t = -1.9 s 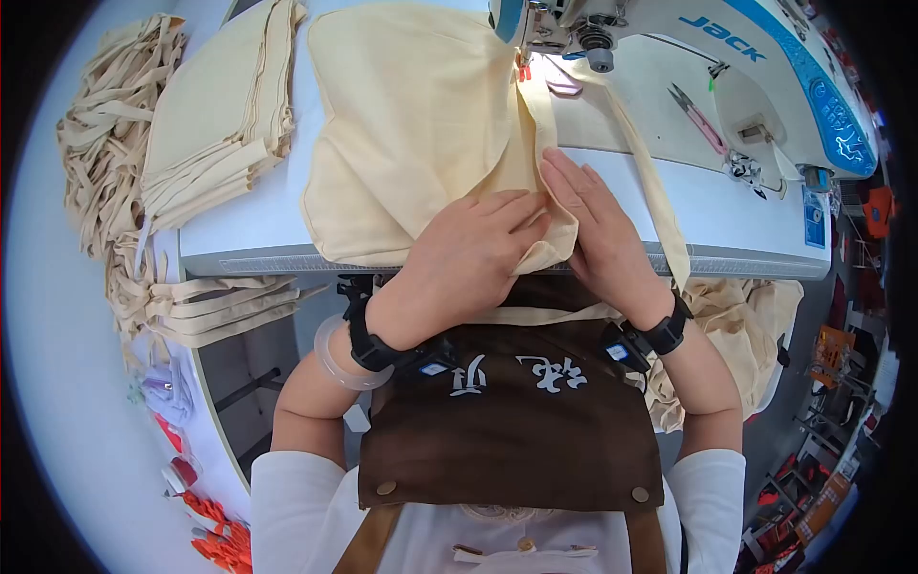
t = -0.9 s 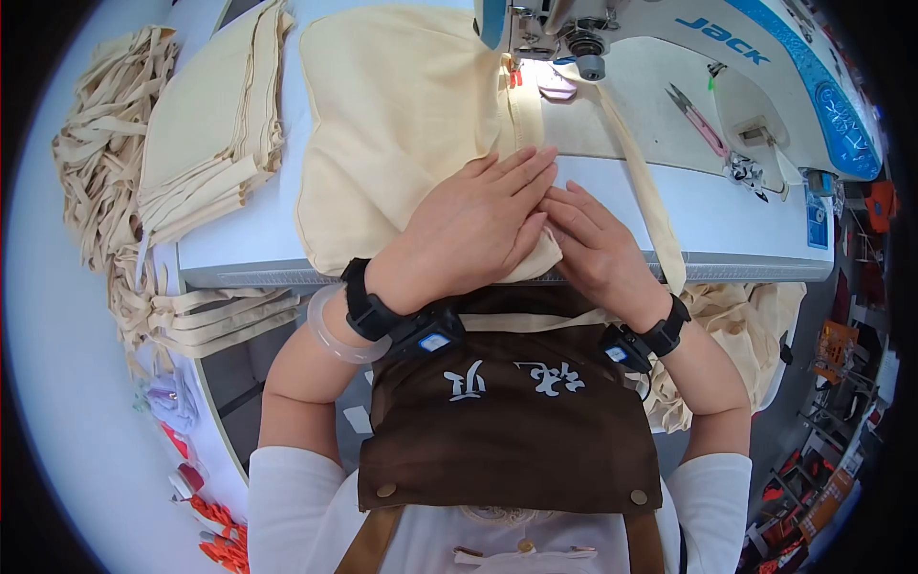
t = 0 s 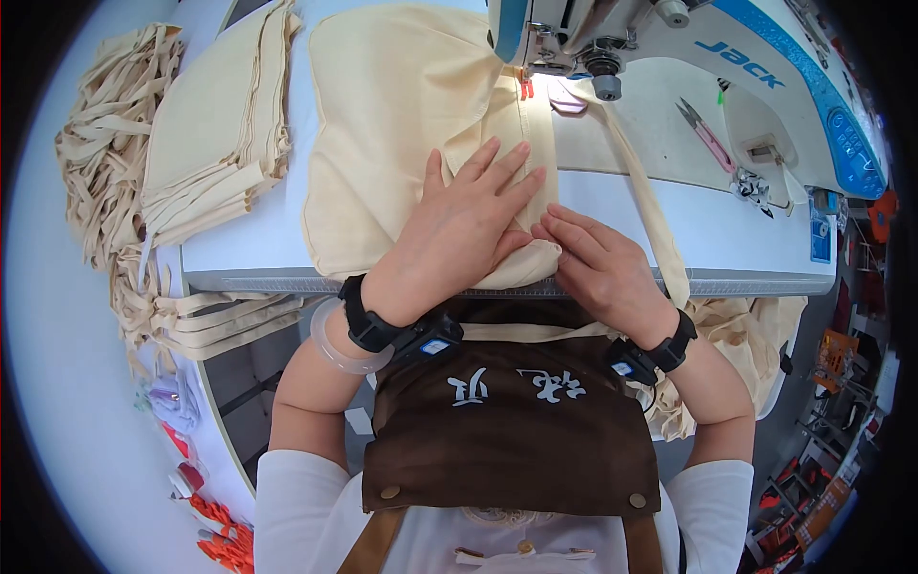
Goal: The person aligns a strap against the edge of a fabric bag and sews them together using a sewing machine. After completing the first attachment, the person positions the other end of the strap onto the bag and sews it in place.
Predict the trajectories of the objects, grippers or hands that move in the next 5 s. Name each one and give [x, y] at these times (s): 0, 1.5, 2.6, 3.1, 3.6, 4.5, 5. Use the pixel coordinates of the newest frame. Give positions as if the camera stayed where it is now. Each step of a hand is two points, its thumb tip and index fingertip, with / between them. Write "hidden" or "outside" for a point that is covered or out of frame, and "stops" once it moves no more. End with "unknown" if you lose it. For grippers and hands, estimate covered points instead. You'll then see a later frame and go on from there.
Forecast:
cream fabric bag: [413, 132] [404, 115] [409, 134] [415, 131] [416, 134] [412, 119] [415, 117]
left hand: [516, 231]/[538, 173] [465, 269]/[475, 271] [471, 229]/[492, 201] [499, 221]/[535, 174] [505, 235]/[528, 191] [495, 204]/[504, 188] [509, 212]/[527, 184]
right hand: [561, 266]/[545, 235] [562, 222]/[540, 162] [557, 222]/[560, 211] [562, 227]/[554, 183] [558, 223]/[539, 168] [546, 219]/[535, 181] [557, 223]/[552, 195]

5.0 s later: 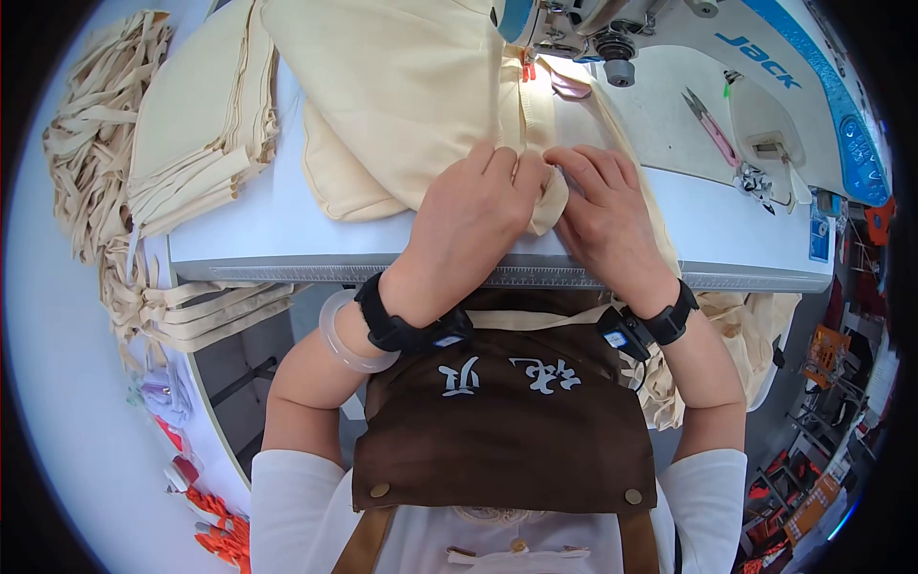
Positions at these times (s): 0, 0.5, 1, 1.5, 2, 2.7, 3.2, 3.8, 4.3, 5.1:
cream fabric bag: [410, 98] [409, 87] [404, 59] [402, 46] [398, 45] [405, 37] [406, 31] [416, 24] [454, 77] [454, 77]
long cream fabric strap: [663, 241] [663, 241] [663, 241] [663, 241] [663, 241] [663, 241] [663, 241] [663, 241] [686, 163] [689, 225]
left hand: [508, 198]/[528, 169] [504, 190]/[534, 144] [507, 161]/[534, 113] [499, 134]/[515, 108] [491, 151]/[522, 100] [495, 139]/[519, 89] [495, 135]/[516, 84] [491, 132]/[521, 80] [621, 195]/[642, 144] [637, 91]/[638, 113]
right hand: [557, 211]/[553, 182] [558, 206]/[554, 177] [551, 180]/[547, 146] [547, 151]/[544, 121] [546, 153]/[545, 120] [548, 146]/[544, 112] [544, 138]/[548, 108] [595, 157]/[598, 115] [694, 193]/[702, 184] [697, 271]/[712, 250]

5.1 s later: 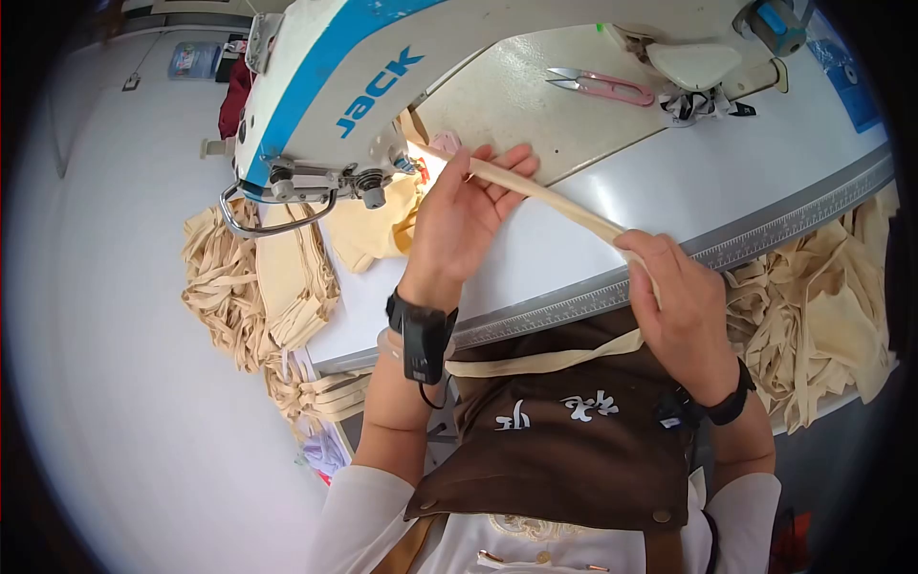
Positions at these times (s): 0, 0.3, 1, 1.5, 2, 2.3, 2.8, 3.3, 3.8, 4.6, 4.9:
cream fabric bag: [370, 230] [376, 221] [397, 203] [396, 203] [366, 216] stops
long cream fabric strap: [595, 225] [602, 216] [615, 165] [643, 176] [625, 230] [615, 243] [626, 303] [781, 379] [885, 264] [763, 367] [682, 392]
left hand: [462, 146]/[497, 150] [402, 242]/[410, 235] [348, 167]/[345, 156] [342, 168]/[340, 160] [448, 219]/[505, 220] [531, 167]/[585, 169] [501, 175]/[575, 162] [514, 198]/[612, 165] [738, 490]/[773, 465] [536, 371]/[573, 361] [431, 373]/[451, 359]
right hand: [637, 270]/[626, 242] [638, 258]/[636, 240] [639, 195]/[651, 179] [677, 218]/[684, 212] [655, 268]/[663, 278] [644, 289]/[645, 293] [651, 360]/[679, 357] [811, 393]/[805, 451] unknown

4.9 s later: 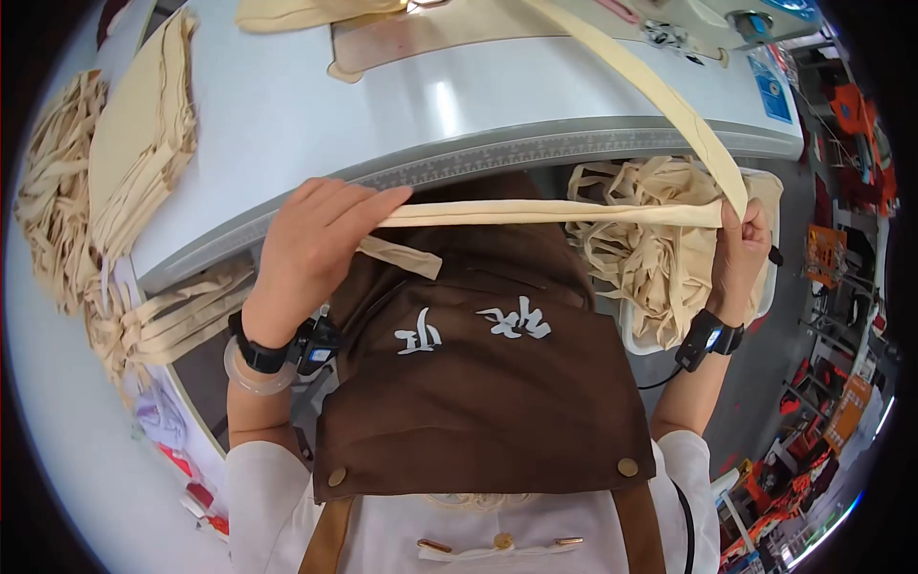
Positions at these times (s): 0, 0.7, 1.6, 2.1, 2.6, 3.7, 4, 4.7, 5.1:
long cream fabric strap: [688, 212] [559, 121] [524, 88] [520, 77] [508, 73] [512, 71] [511, 66] [498, 65] [519, 70]
left hand: [350, 219]/[399, 186] [396, 251]/[415, 236] [344, 207]/[367, 167] [330, 196]/[339, 190] [355, 154]/[356, 148] [342, 128]/[338, 128] [379, 148]/[353, 113] [368, 153]/[341, 142] [341, 166]/[331, 148]
right hand: [722, 203]/[732, 226] [470, 238]/[457, 193] [369, 221]/[362, 181] [427, 180]/[422, 190] [381, 165]/[396, 171] [421, 145]/[431, 163] [410, 132]/[418, 160] [413, 122]/[411, 169] [421, 127]/[431, 170]

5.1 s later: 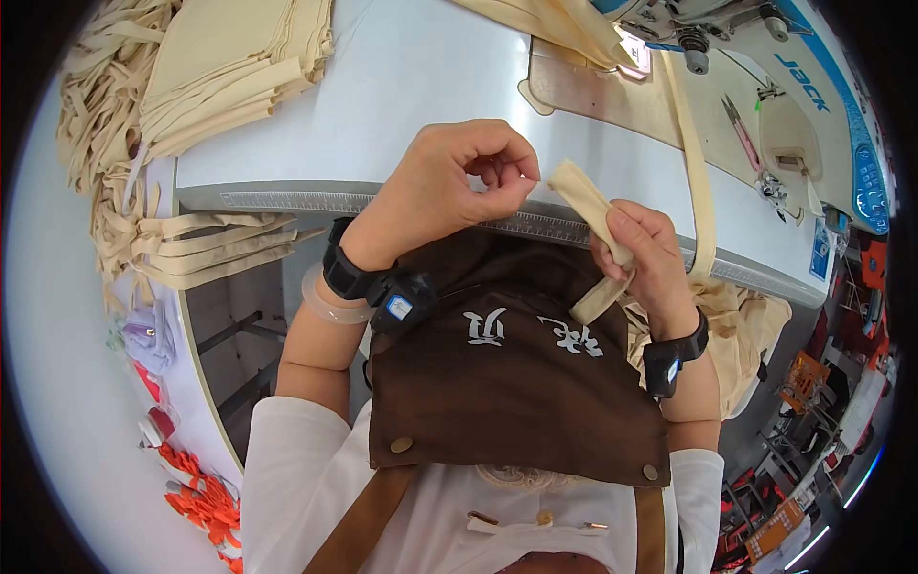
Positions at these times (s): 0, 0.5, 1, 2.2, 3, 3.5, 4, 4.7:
long cream fabric strap: [704, 215] [705, 219] [706, 225] [709, 237] [717, 251] [720, 248] stops
left hand: [524, 204]/[526, 185] [563, 209]/[554, 181] [549, 213]/[542, 188] [566, 204]/[570, 186] [568, 199]/[569, 188] [607, 181]/[582, 153] [602, 182]/[599, 166] [612, 181]/[615, 160]
right hand: [610, 210]/[594, 244] [597, 212]/[574, 244] [597, 219]/[584, 250] [584, 212]/[590, 205] [592, 207]/[601, 201] [617, 187]/[627, 182] [628, 185]/[626, 167] [643, 181]/[643, 162]

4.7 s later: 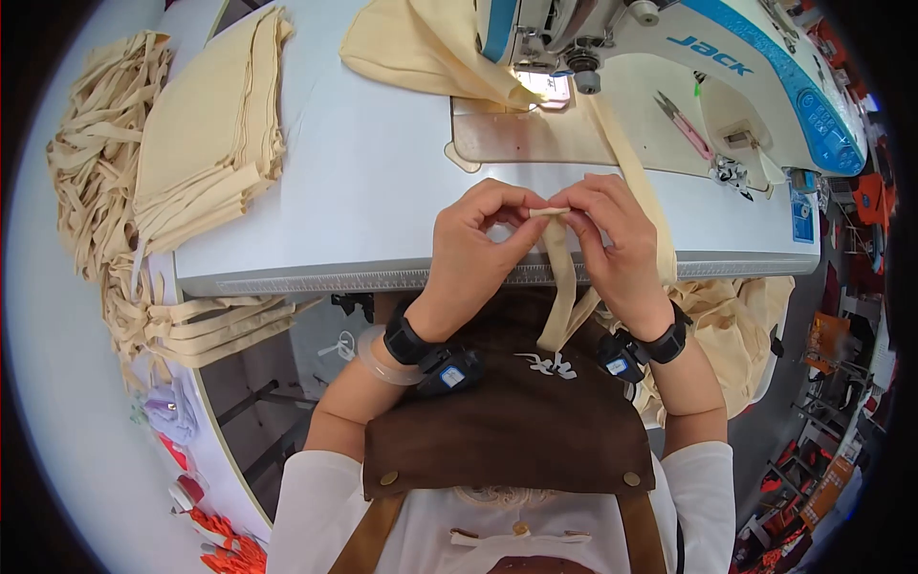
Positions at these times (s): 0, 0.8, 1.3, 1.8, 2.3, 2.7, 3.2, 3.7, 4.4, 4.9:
cream fabric bag: [423, 50] [427, 14] [414, 73] [407, 79] [406, 80] [402, 85] [404, 95] [399, 102] [395, 87] [401, 79]
long cream fabric strap: [664, 251] [661, 229] [659, 232] [657, 227] [649, 209] [645, 200] [629, 225] [608, 262] [604, 283] [605, 285]
left hand: [540, 221]/[538, 200] [446, 60]/[451, 25] [431, 178]/[462, 162] [491, 155]/[530, 120] [483, 142]/[485, 127] [479, 174]/[504, 144] [504, 184]/[524, 161] [522, 192]/[526, 168] [486, 147]/[486, 137] [489, 141]/[510, 124]
right hand: [570, 213]/[562, 197] [547, 176]/[541, 166] [534, 186]/[524, 148] [537, 193]/[522, 174] [522, 188]/[504, 175] [528, 186]/[504, 175] [565, 108]/[574, 100] [523, 104]/[535, 100] [514, 109]/[539, 105] [516, 108]/[539, 104]

